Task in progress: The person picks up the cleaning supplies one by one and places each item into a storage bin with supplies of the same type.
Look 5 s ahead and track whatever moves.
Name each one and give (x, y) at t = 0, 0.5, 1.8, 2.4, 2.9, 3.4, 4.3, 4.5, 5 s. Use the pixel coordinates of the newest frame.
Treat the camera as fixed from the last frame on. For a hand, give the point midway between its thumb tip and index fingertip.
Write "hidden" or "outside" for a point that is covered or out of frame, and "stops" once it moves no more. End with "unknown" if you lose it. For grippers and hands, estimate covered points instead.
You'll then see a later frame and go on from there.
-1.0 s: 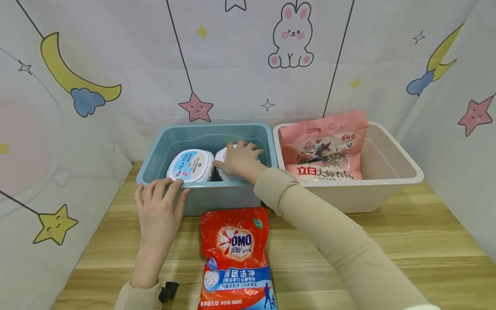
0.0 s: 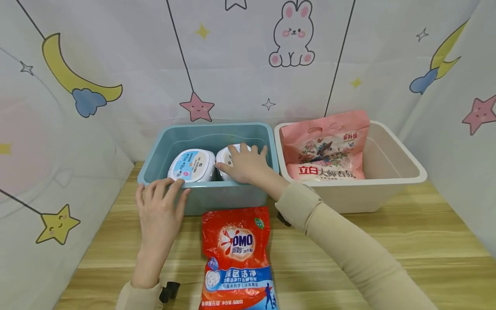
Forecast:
left hand: (184, 186) (183, 185) (187, 189) (212, 205) (226, 226) (236, 237) (241, 255) (241, 260) (242, 268)
right hand: (220, 155) (223, 158) (234, 180) (245, 194) (262, 199) (280, 198) (317, 185) (328, 182) (347, 176)

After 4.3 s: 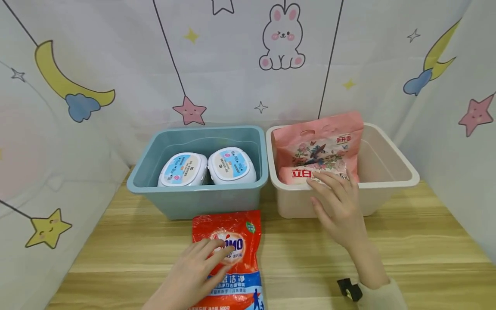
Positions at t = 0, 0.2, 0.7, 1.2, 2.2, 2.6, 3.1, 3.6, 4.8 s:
left hand: (229, 259) (229, 264) (230, 273) (230, 281) (226, 299) stops
right hand: (304, 189) (315, 185) (335, 180) (349, 180) (358, 180) (358, 182) (361, 184) stops

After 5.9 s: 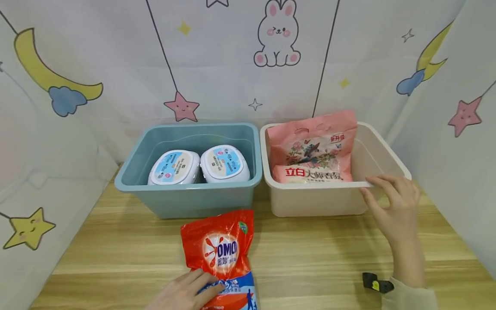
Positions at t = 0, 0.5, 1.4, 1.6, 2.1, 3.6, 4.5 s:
red and blue OMO detergent bag: (221, 268) (222, 269) (228, 274) (230, 274) (237, 274) (264, 266) (276, 256)
left hand: (220, 305) (221, 303) (224, 303) (225, 303) (232, 307) (252, 307) (263, 295)

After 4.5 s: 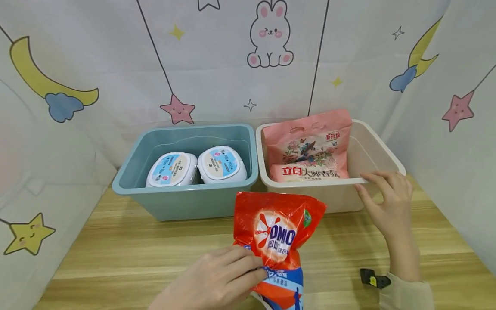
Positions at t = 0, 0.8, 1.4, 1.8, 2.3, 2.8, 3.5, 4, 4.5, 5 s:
red and blue OMO detergent bag: (272, 253) (280, 241) (285, 229) (290, 215) (294, 202) (301, 194) (315, 173) (318, 160) (319, 153) (315, 153)
left hand: (260, 292) (265, 270) (272, 253) (277, 238) (283, 223) (292, 213) (306, 189) (309, 176) (312, 168) (311, 162)

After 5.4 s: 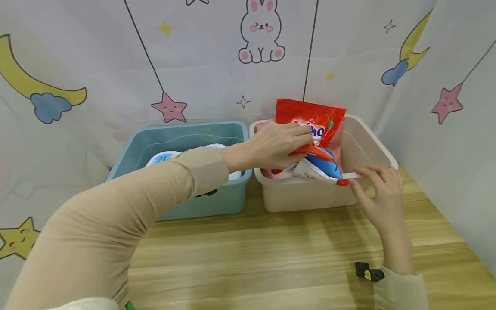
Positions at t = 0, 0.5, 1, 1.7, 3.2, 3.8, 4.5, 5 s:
red and blue OMO detergent bag: (305, 145) (304, 143) (301, 139) (294, 147) (290, 157) stops
left hand: (304, 152) (303, 147) (302, 146) (297, 153) (292, 170) (291, 174) stops

